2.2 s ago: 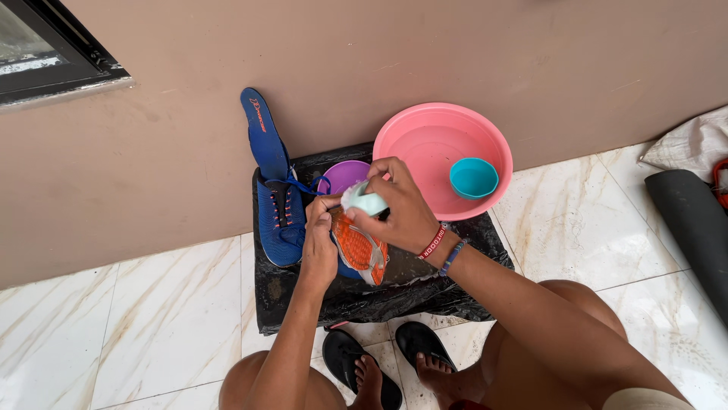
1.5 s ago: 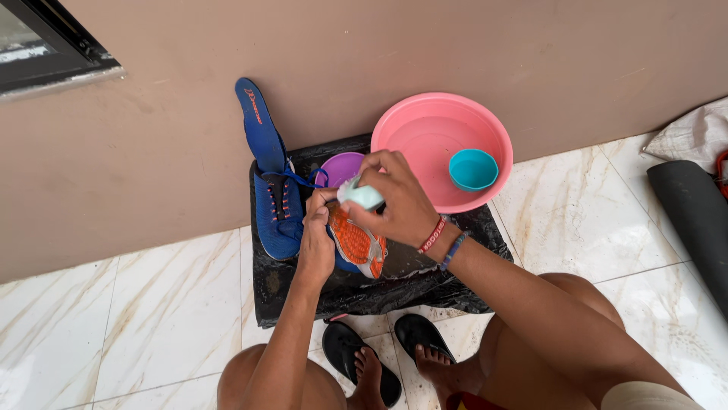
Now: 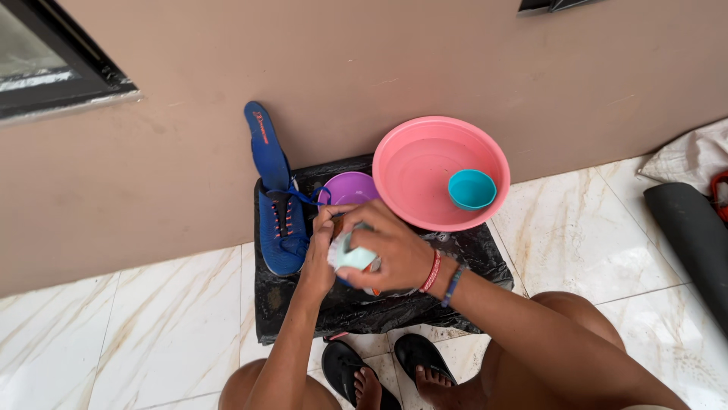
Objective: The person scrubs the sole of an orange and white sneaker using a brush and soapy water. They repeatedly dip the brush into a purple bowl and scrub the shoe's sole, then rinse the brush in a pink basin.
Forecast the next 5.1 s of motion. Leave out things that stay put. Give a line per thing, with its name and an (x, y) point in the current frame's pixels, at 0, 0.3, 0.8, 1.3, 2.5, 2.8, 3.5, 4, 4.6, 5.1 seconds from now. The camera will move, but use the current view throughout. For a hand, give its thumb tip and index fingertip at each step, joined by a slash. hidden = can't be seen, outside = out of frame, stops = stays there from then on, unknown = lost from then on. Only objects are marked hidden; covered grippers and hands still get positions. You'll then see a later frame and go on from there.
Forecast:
blue sneaker with orange and white sole: (357, 257) (355, 256) (359, 257) (355, 257) (343, 248) (342, 247) (343, 251) (339, 245) (347, 250) (341, 243)
mint green scrub brush: (351, 254) (355, 244) (362, 220) (352, 241) (345, 245) (347, 247) (352, 235) (344, 267) (362, 217) (339, 263)
left hand: (326, 216)/(358, 208) (327, 221)/(349, 211) (330, 220)/(347, 204) (338, 226)/(345, 215) (315, 208)/(344, 203) (310, 212)/(340, 209) (303, 211)/(333, 210) (301, 212)/(329, 209) (306, 213)/(335, 213) (305, 212)/(336, 209)
right hand: (338, 272)/(350, 253) (341, 258)/(356, 242) (347, 231)/(363, 214) (338, 257)/(353, 241) (337, 266)/(347, 253) (338, 269)/(350, 257) (342, 256)/(355, 245) (337, 290)/(351, 278) (351, 234)/(365, 223) (333, 288)/(344, 273)

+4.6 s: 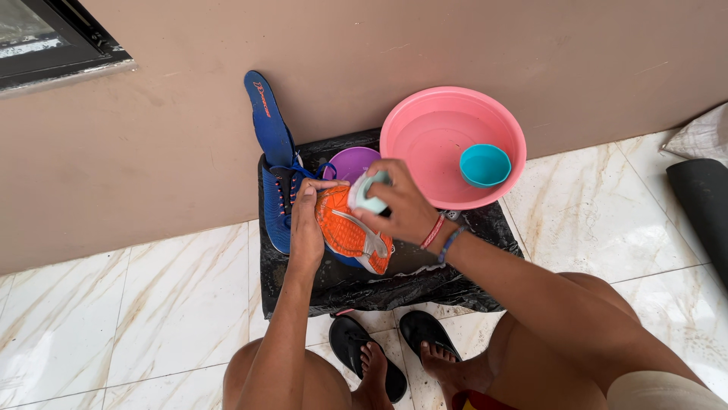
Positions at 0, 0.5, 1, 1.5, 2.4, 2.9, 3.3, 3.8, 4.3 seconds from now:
blue sneaker with orange and white sole: (353, 229) (347, 221) (354, 232) (344, 227) (362, 234) (362, 240) (364, 242) (363, 234) (365, 240)
mint green scrub brush: (369, 194) (344, 242) (360, 194) (348, 226) (363, 180) (345, 237) (349, 217) (360, 179) (349, 231)
left hand: (309, 190)/(340, 189) (308, 189)/(340, 185) (313, 186)/(345, 189) (308, 185)/(342, 187) (335, 194)/(354, 186) (334, 180)/(337, 164) (337, 195)/(339, 174) (339, 206)/(335, 179) (325, 187)/(350, 179)
right hand: (357, 212)/(372, 200) (338, 268)/(349, 252) (347, 212)/(363, 197) (338, 247)/(351, 231) (345, 192)/(362, 170) (330, 266)/(339, 236) (338, 238)/(350, 214) (346, 196)/(364, 173) (339, 260)/(349, 231)

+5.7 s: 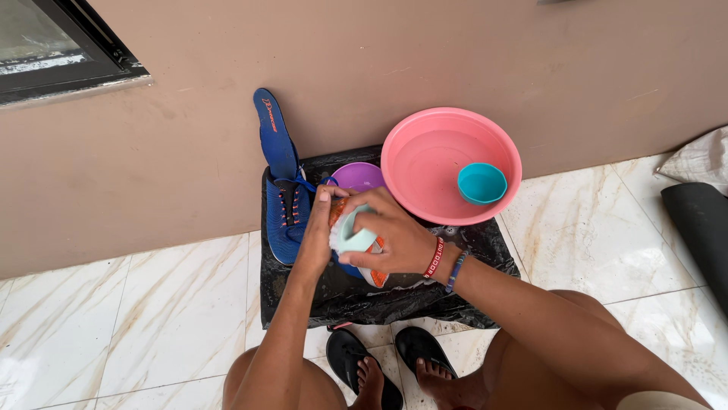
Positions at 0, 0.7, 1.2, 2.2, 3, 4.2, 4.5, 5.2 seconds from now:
blue sneaker with orange and white sole: (361, 245) (344, 227) (350, 240) (341, 231) (342, 232) (342, 235) (349, 242) (356, 252)
mint green scrub brush: (351, 232) (341, 249) (352, 225) (350, 249) (354, 253) (359, 252) (364, 211) (346, 223)
left hand: (323, 191)/(349, 195) (300, 184)/(344, 190) (306, 190)/(346, 198) (301, 189)/(343, 198) (301, 189)/(341, 198) (293, 190)/(328, 199) (302, 195)/(334, 201) (321, 202)/(342, 209)
right hand: (343, 250)/(356, 229) (334, 274)/(347, 258) (343, 245)/(354, 230) (343, 273)/(356, 257) (344, 275)/(357, 260) (353, 271)/(363, 258) (353, 229)/(365, 216) (334, 245)/(349, 229)

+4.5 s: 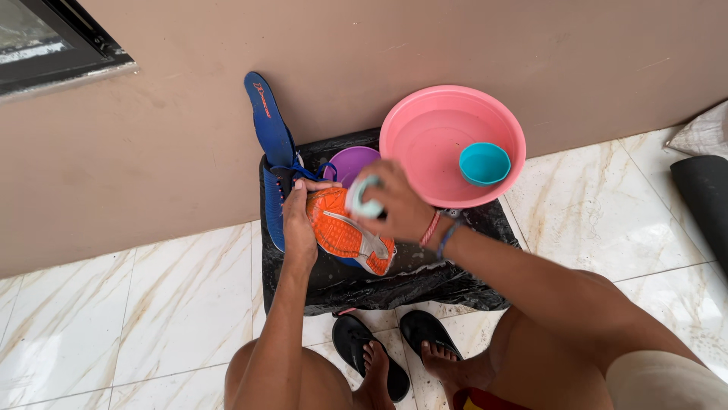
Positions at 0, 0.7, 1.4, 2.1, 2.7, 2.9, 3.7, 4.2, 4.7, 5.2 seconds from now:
blue sneaker with orange and white sole: (349, 230) (356, 240) (342, 219) (347, 221) (347, 231) (341, 221) (336, 223) (343, 231) (346, 232) (349, 228)
mint green scrub brush: (364, 198) (345, 211) (341, 242) (349, 249) (351, 223) (347, 240) (347, 238) (348, 222) (355, 208) (364, 198)
left hand: (299, 183)/(333, 189) (319, 189)/(341, 196) (312, 180)/(341, 189) (314, 181)/(345, 191) (312, 184)/(340, 191) (308, 183)/(337, 189) (298, 187)/(327, 191) stops
right hand: (353, 216)/(364, 202) (333, 234)/(347, 217) (334, 263)/(343, 248) (339, 275)/(349, 256) (338, 249)/(353, 228) (339, 265)/(350, 246) (334, 263)/(349, 244) (336, 245)/(348, 222) (338, 224)/(358, 209) (349, 205)/(371, 199)

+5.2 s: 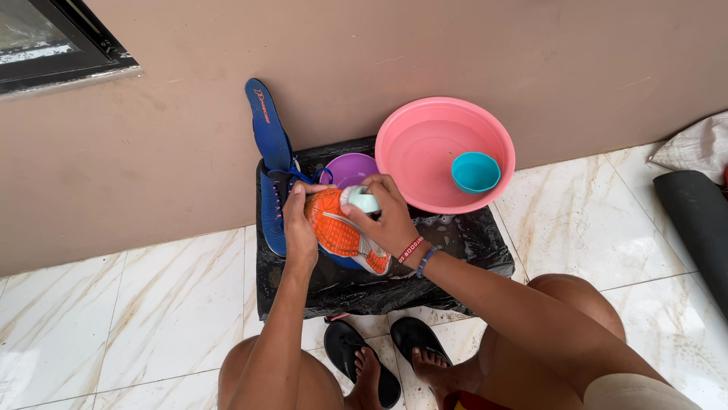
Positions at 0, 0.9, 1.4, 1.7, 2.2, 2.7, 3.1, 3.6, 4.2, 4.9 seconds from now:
blue sneaker with orange and white sole: (345, 231) (341, 233) (334, 240) (354, 249) (368, 254) (367, 247) (364, 252) (376, 255) (373, 250) (376, 260)
mint green scrub brush: (359, 202) (362, 213) (384, 182) (388, 175) (383, 182) (391, 221) (380, 234) (400, 211) stops
left hand: (300, 188)/(330, 191) (300, 192)/(324, 192) (281, 212)/(281, 220) (335, 244)/(298, 238) (353, 297)/(337, 232) (338, 289)/(332, 224) (351, 293)/(344, 229) (353, 285)/(352, 232) (368, 271)/(370, 244) (387, 290)/(376, 253)
right hand: (345, 208)/(366, 203) (347, 223)/(363, 216) (375, 172)/(386, 183) (380, 163)/(391, 176) (371, 178)/(384, 180) (377, 230)/(394, 219) (380, 247)/(389, 229) (388, 222)/(399, 212) (385, 221)/(397, 210) (386, 226)/(400, 215)

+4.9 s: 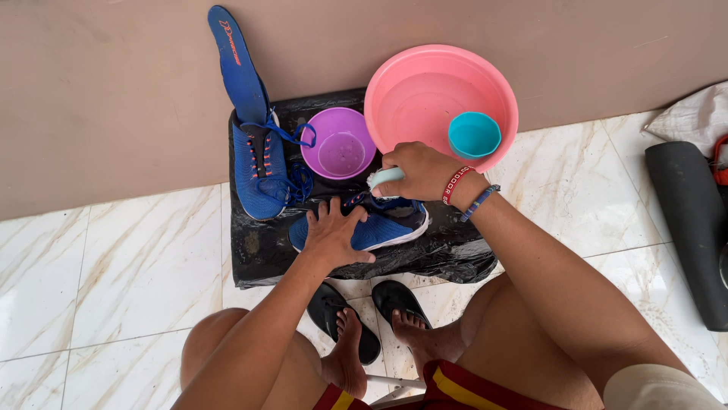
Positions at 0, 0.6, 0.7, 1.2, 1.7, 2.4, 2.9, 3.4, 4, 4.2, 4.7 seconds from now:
blue sneaker with orange and white sole: (361, 227) (359, 227) (359, 229) (360, 227) (362, 216) (357, 221) (339, 218) (337, 216) (359, 216) stops
mint green scrub brush: (386, 180) (385, 180) (384, 180) (384, 178) (391, 160) (388, 186) (356, 209) (344, 211) (395, 195) (404, 190) (376, 163)
left hand: (371, 258)/(361, 219) (385, 262)/(374, 199) (388, 255)/(373, 199) (389, 242)/(379, 195) (387, 225)/(385, 197) (375, 242)/(367, 198) (329, 227)/(332, 209) (327, 227)/(329, 207) (346, 229)/(338, 200) (342, 228)/(318, 210) (340, 224)/(317, 218)
right hand: (373, 192)/(390, 180) (372, 194)/(390, 183) (374, 195)/(389, 182) (374, 192)/(391, 180) (381, 171)/(399, 162) (384, 195)/(389, 184) (352, 222)/(359, 204) (338, 223)/(348, 208) (393, 199)/(399, 192) (402, 192)/(412, 187) (374, 144)/(385, 164)

